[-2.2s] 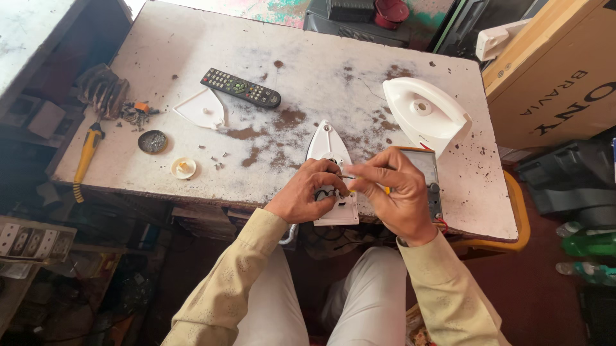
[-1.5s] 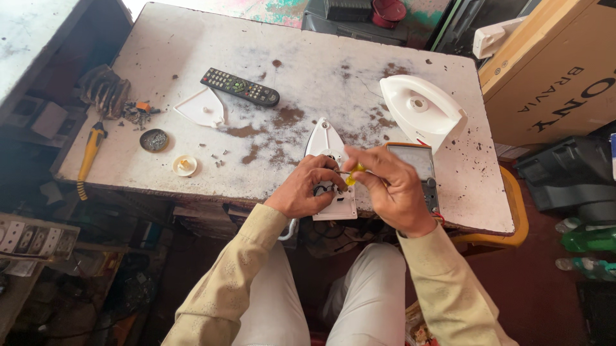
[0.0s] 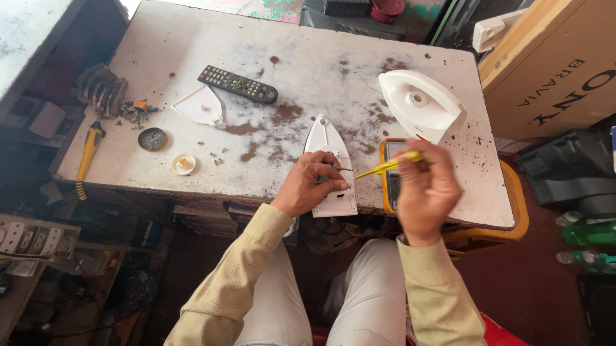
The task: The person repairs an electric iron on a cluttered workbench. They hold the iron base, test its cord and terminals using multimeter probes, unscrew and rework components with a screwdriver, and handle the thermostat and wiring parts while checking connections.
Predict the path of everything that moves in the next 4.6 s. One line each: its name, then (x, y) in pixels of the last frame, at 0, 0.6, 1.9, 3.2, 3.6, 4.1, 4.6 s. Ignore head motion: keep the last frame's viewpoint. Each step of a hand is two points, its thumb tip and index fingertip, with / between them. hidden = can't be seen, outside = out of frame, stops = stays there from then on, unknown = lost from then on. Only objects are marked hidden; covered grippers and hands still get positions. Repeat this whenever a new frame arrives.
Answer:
yellow tester screwdriver: (390, 164) hidden (401, 181) (386, 184) (357, 177) (346, 170) (341, 173)
iron power cord with wire ends: (327, 176) (304, 205) (309, 205) (317, 175) (316, 172) (317, 174) (313, 177)
left hand: (344, 187)/(341, 183) (291, 162)/(288, 161) (310, 203)/(303, 189) (329, 174)/(322, 172) stops
right hand: (401, 157)/(408, 143) (368, 185)/(361, 175) (389, 181)/(395, 159) (384, 186)/(388, 170) (359, 176)/(367, 166) (337, 171)/(347, 150) (344, 169)/(336, 161)

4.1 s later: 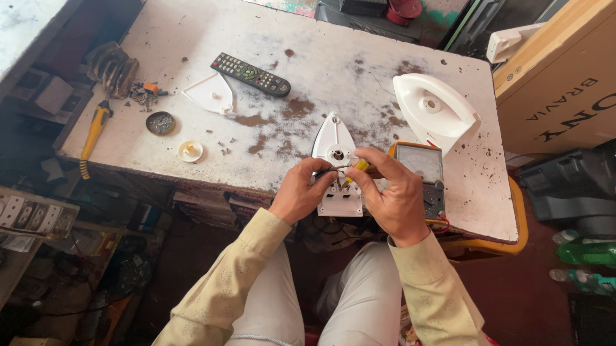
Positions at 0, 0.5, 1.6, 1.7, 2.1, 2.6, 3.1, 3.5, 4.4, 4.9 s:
iron power cord with wire ends: (324, 172) (320, 175) (330, 179) (332, 175) (328, 173) (328, 175) (324, 182) (328, 176) (322, 184) (327, 179)
left hand: (335, 175)/(329, 170) (333, 175)/(331, 170) (326, 178)/(337, 176) (325, 178)/(339, 180) (329, 187)/(340, 184) (332, 193)/(340, 185) (337, 193)/(342, 185) (334, 192)/(341, 184) (334, 191)/(340, 185) (340, 193)/(339, 184)
right hand: (349, 171)/(360, 150) (355, 170)/(348, 160) (352, 176)/(351, 151) (350, 174)/(351, 151) (350, 178)/(348, 153) (356, 170)/(352, 147) (357, 171)/(351, 151) (358, 171)/(354, 147) (357, 172)/(346, 148) (351, 170)/(347, 150)

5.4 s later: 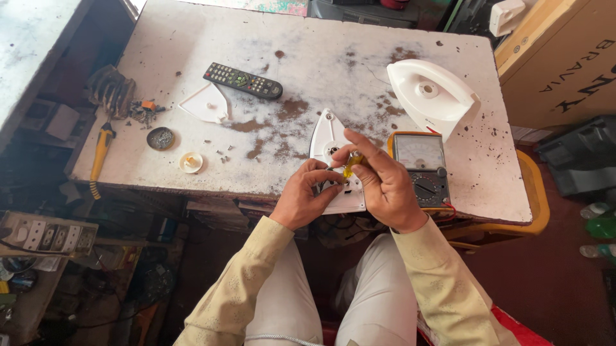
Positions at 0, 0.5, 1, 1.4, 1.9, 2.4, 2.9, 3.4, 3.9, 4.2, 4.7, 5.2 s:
yellow tester screwdriver: (350, 165) (414, 166) (391, 170) (369, 180) (286, 166) (266, 159) (274, 158) (282, 158) (305, 159) (405, 162) (455, 196) (480, 178)
iron power cord with wire ends: (323, 179) (322, 174) (289, 163) (255, 166) (239, 163) (233, 162) (233, 163) (240, 165) (236, 168) (226, 170) (268, 198) (267, 208)
left hand: (341, 190)/(341, 181) (338, 191)/(338, 183) (303, 166)/(306, 162) (262, 163)/(265, 157) (254, 158)/(254, 151) (247, 156)/(250, 156) (249, 155)/(250, 155) (250, 160)/(250, 151) (250, 164)/(249, 152) (238, 169)/(235, 161) (274, 203)/(266, 178) (271, 206)/(277, 202)
right hand: (355, 166)/(348, 135) (423, 151)/(424, 131) (381, 171)/(376, 160) (355, 177)/(353, 165) (272, 165)/(272, 154) (251, 159)/(251, 151) (252, 162)/(252, 158) (263, 156)/(263, 156) (286, 157)/(291, 144) (395, 165)/(406, 139) (418, 194)/(453, 177) (481, 181)/(489, 170)

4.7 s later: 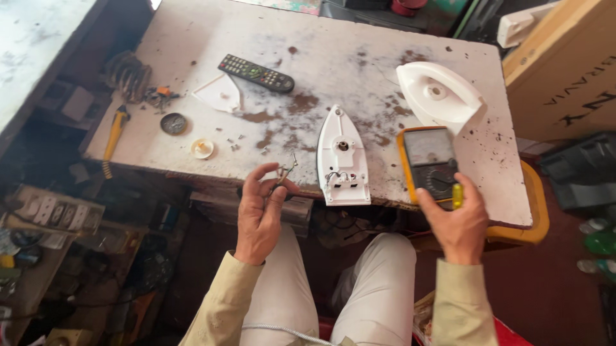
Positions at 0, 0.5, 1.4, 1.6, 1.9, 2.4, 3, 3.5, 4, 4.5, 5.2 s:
yellow tester screwdriver: (457, 196) (482, 182) (472, 171) stops
iron power cord with wire ends: (276, 185) (275, 196) (298, 246) (294, 254) (295, 253) (298, 241) (302, 255) (303, 259) (304, 266) (307, 263) (316, 272)
black insulating tape piece: hidden hidden (302, 244) (305, 248) (310, 247) (306, 236) (310, 243) (311, 245) (316, 247) (320, 247) (320, 264)
left hand: (282, 190)/(276, 166) (278, 194)/(284, 190) (290, 253)/(292, 237) (301, 266)/(298, 249) (299, 260)/(301, 245) (293, 244)/(300, 241) (293, 246)/(302, 254) (298, 249)/(305, 258) (299, 249)/(304, 258) (301, 250)/(305, 261) (314, 272)/(316, 280)
right hand: (422, 192)/(456, 177) (484, 184)/(492, 174) (322, 237)/(317, 238) (332, 233)/(327, 234) (339, 236)/(332, 234) (329, 251)/(333, 244) (322, 248)/(315, 244) (322, 246)/(315, 242) (315, 258)/(312, 257) (319, 255)/(319, 253) (336, 232)/(328, 229)

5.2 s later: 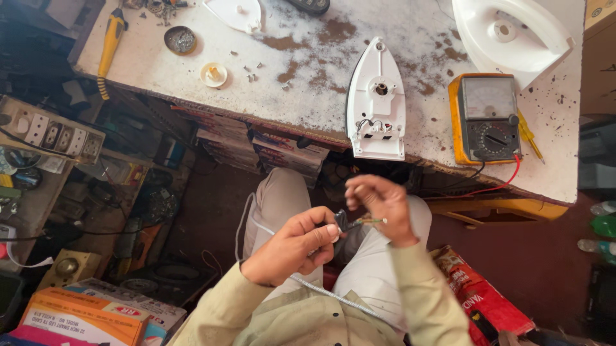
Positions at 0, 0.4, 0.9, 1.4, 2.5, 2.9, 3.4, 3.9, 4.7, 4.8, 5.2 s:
iron power cord with wire ends: (337, 229) (334, 214) (338, 228) (354, 216) (315, 211) (318, 215) (332, 212) (335, 218) (350, 225) (350, 226) (334, 233)
black insulating tape piece: (342, 220) (348, 223) (355, 227) (357, 234) (391, 201) (393, 191) (422, 156) (420, 163) stops
left hand: (334, 228)/(336, 236) (332, 213)/(335, 218) (329, 217)/(333, 230) (354, 212)/(358, 224) (306, 222)/(333, 192) (313, 221)/(324, 209) (326, 223)/(334, 210) (335, 222)/(337, 215) (344, 227)/(351, 222) (342, 227)/(351, 221) (328, 223)/(337, 220)
right hand: (359, 188)/(350, 184) (346, 219)/(345, 209) (359, 245)/(360, 238) (363, 245)/(364, 237) (416, 210)/(402, 203) (401, 198)/(398, 189) (422, 158)/(432, 151) (440, 165)/(441, 143) (372, 211)/(364, 217) (371, 210)/(363, 217) (362, 224)/(352, 230)

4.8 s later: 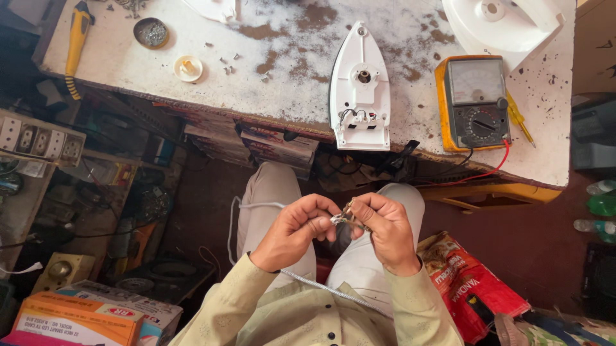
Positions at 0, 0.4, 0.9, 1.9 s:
iron power cord with wire ends: (337, 219) (320, 227) (323, 211) (316, 208)
left hand: (328, 221)/(337, 215) (314, 218)/(323, 214) (320, 209)/(335, 191) (306, 189)/(320, 194)
right hand: (358, 203)/(351, 210) (349, 217)/(339, 223) (344, 213)/(337, 220) (355, 211)/(345, 219)

